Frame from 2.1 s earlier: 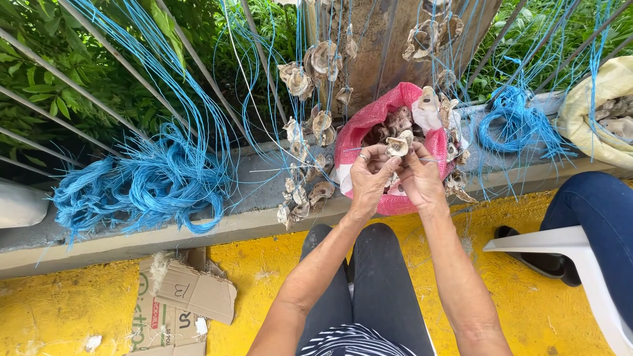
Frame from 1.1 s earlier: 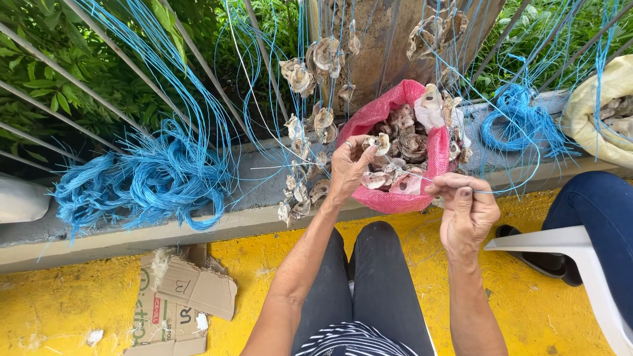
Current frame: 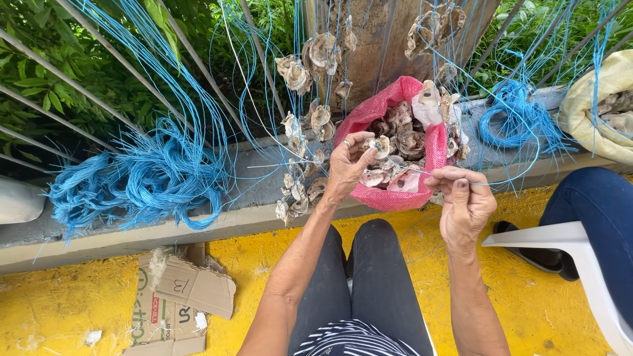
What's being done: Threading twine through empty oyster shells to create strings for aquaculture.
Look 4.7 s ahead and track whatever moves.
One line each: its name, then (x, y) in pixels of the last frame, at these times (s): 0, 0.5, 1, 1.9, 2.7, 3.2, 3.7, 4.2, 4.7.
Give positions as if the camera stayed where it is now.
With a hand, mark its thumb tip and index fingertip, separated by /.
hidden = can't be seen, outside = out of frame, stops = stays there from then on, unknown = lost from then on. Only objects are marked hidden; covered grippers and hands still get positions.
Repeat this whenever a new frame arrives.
blue twine strand: (451, 180) (414, 179) (406, 193) (399, 122) (391, 114) (395, 123) (401, 118) (417, 160) (406, 189)
round cream oyster shell: (379, 147) (392, 191) (396, 182) (401, 148) (394, 144) (389, 142) (399, 141) (404, 135) (416, 136)
left hand: (375, 150)/(372, 135) (389, 186)/(391, 178) (386, 168)/(397, 166) (399, 138)/(403, 138) (388, 140)/(385, 132) (383, 132)/(385, 129) (394, 134)/(395, 127) (400, 129)/(401, 117) (409, 134)/(417, 117)
right hand: (460, 178)/(450, 173) (399, 183)/(397, 170) (415, 218)/(410, 210) (423, 215)/(429, 195) (400, 115)/(396, 93) (396, 124)/(401, 114) (401, 126)/(403, 122) (425, 187)/(423, 186) (405, 220)/(402, 210)

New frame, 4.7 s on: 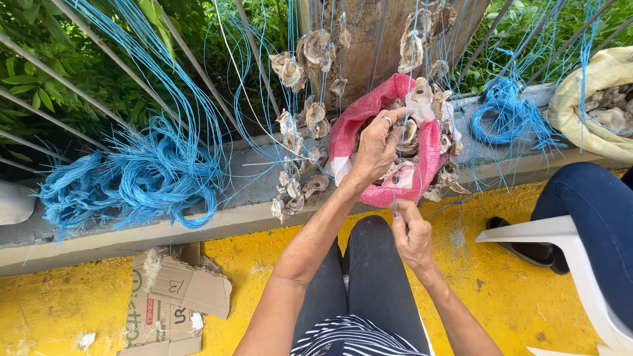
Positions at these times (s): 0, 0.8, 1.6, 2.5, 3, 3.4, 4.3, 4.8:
blue twine strand: (398, 183) (383, 200) (390, 191) (421, 189) (431, 186) (429, 191) (448, 193) (449, 190)
round cream oyster shell: (408, 132) (404, 130) (397, 110) (396, 82) stops
left hand: (400, 128)/(407, 111) (403, 123)/(403, 104) (376, 135)/(374, 125) (378, 157)/(379, 155) (360, 157)/(366, 133) (351, 154)/(354, 136) (391, 149)/(393, 144) (370, 160)/(374, 156)
right hand: (398, 213)/(394, 204) (385, 230)/(377, 224) (396, 238)/(391, 229) (422, 231)/(411, 231) (428, 230)/(417, 228) (425, 230)/(415, 228) (441, 223)/(430, 219) (441, 222)/(430, 217)

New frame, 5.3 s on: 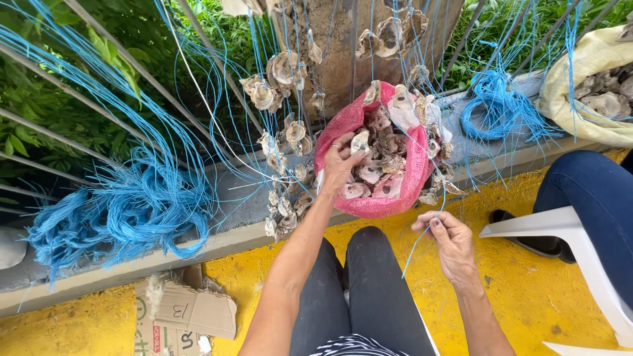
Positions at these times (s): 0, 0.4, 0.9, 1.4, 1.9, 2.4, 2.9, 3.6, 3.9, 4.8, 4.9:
blue twine strand: (442, 200) (440, 201) (438, 203) (440, 208) (441, 205) (435, 204) (443, 191) (441, 190) (441, 191) (446, 182) (443, 178)
white oyster shell: hidden hidden hidden hidden hidden (364, 147) (368, 168) (375, 184) hidden hidden hidden
left hand: (363, 153)/(354, 139) (357, 148)/(361, 137) (354, 147)/(356, 147) (352, 162)/(347, 160) (367, 163)/(360, 153) (358, 142)/(359, 142) (368, 169)/(357, 152) (382, 180)/(379, 177) (394, 184)/(387, 183) (366, 144)/(365, 142) (362, 142)/(362, 140)
right hand: (433, 220)/(422, 217) (434, 212)/(425, 207) (435, 205)/(429, 202) (435, 215)/(428, 211) (433, 214)/(426, 211) (432, 207)/(425, 203) (439, 190)/(435, 188) (439, 189)/(432, 187) (439, 190)/(432, 187) (440, 182)/(432, 179) (441, 178)/(435, 174)

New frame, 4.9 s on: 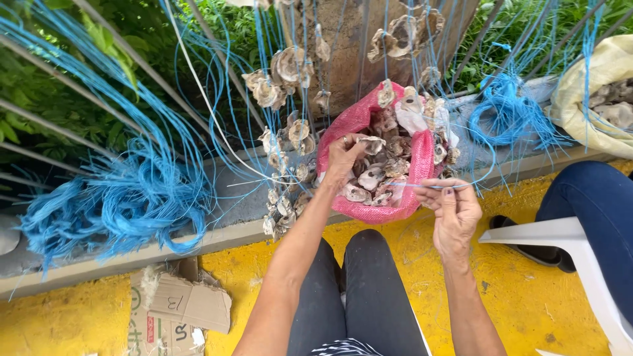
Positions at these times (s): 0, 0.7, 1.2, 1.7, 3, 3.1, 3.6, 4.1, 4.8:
blue twine strand: (447, 187) (419, 207) (423, 211) (418, 214) (430, 209) (433, 206) (427, 200) stops
grey-white oyster shell: (372, 144) (358, 168) (363, 178) (362, 181) hidden hidden hidden hidden hidden
left hand: (366, 143)/(366, 141) (362, 168)/(359, 163) (358, 178)/(350, 159) (353, 184)/(353, 164) (382, 174)/(384, 171) (370, 163)/(373, 162) (362, 155)/(374, 148) (365, 154)/(371, 146) (365, 164)/(361, 151)
right hand: (445, 187)/(439, 182) (407, 202)/(401, 191) (421, 208)/(410, 200) (414, 211)/(404, 202) (424, 207)/(417, 200) (426, 204)/(419, 198) (416, 200)/(409, 192) stops

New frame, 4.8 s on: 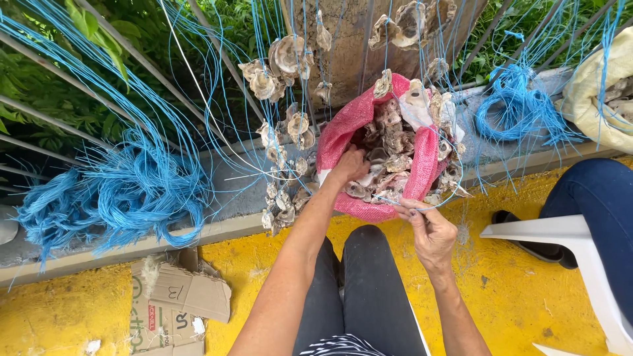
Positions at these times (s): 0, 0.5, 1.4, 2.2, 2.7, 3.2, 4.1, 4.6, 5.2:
blue twine strand: (425, 208) (435, 204) (441, 201) (421, 215) (399, 226) (382, 219) (378, 213) (360, 199) (348, 207)
small beige oyster shell: hidden hidden (363, 156) (368, 182) (371, 207) (364, 239) (365, 249) (355, 242) (348, 251)
left hand: (365, 163)/(361, 150) (357, 174)/(359, 161) (363, 156)/(360, 152) (365, 187)/(358, 164) (370, 207)/(371, 188) (361, 229)/(371, 224) (365, 240)/(376, 238) (358, 226)/(367, 225) (348, 237)/(358, 233)
right hand: (413, 208)/(407, 200) (426, 203)/(418, 196) (433, 200)/(424, 192) (409, 211)/(401, 201) (383, 222)/(380, 213) (376, 233)/(368, 219) (373, 255)/(371, 244) (394, 257)/(394, 249) (374, 226)/(368, 222)

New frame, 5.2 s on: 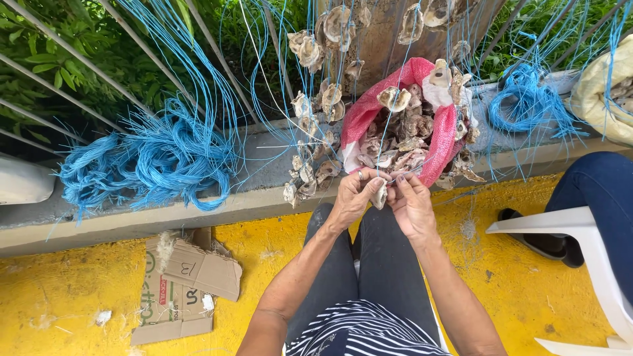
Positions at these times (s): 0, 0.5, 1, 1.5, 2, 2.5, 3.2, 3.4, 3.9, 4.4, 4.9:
blue twine strand: (380, 158) (387, 169) (393, 158) (402, 167) (415, 178) (423, 197) (413, 207) (412, 209) (411, 210) (430, 199) (441, 195)
small beige oyster shell: (379, 195) (377, 193) (382, 179) (393, 192) (392, 174) (417, 168) (416, 177) (418, 180) (414, 175) (418, 156) (420, 155)
left hand: (380, 181)/(389, 180) (382, 178)/(387, 178) (378, 175)/(376, 167) (394, 180)/(395, 176) (396, 171)/(396, 156) (417, 174)/(423, 154) (424, 180)/(424, 166) (424, 175)/(423, 168) (420, 169)/(415, 163) (381, 143)/(381, 136) (392, 172)/(395, 154)
right hand: (401, 179)/(396, 176) (408, 166)/(405, 159) (393, 167)/(387, 159) (399, 177)/(399, 169) (425, 194)/(418, 194) (422, 220)/(415, 211) (412, 236)/(405, 230) (412, 239)/(405, 234) (412, 241)/(406, 238) (432, 235)/(423, 231) (446, 219)/(435, 209)

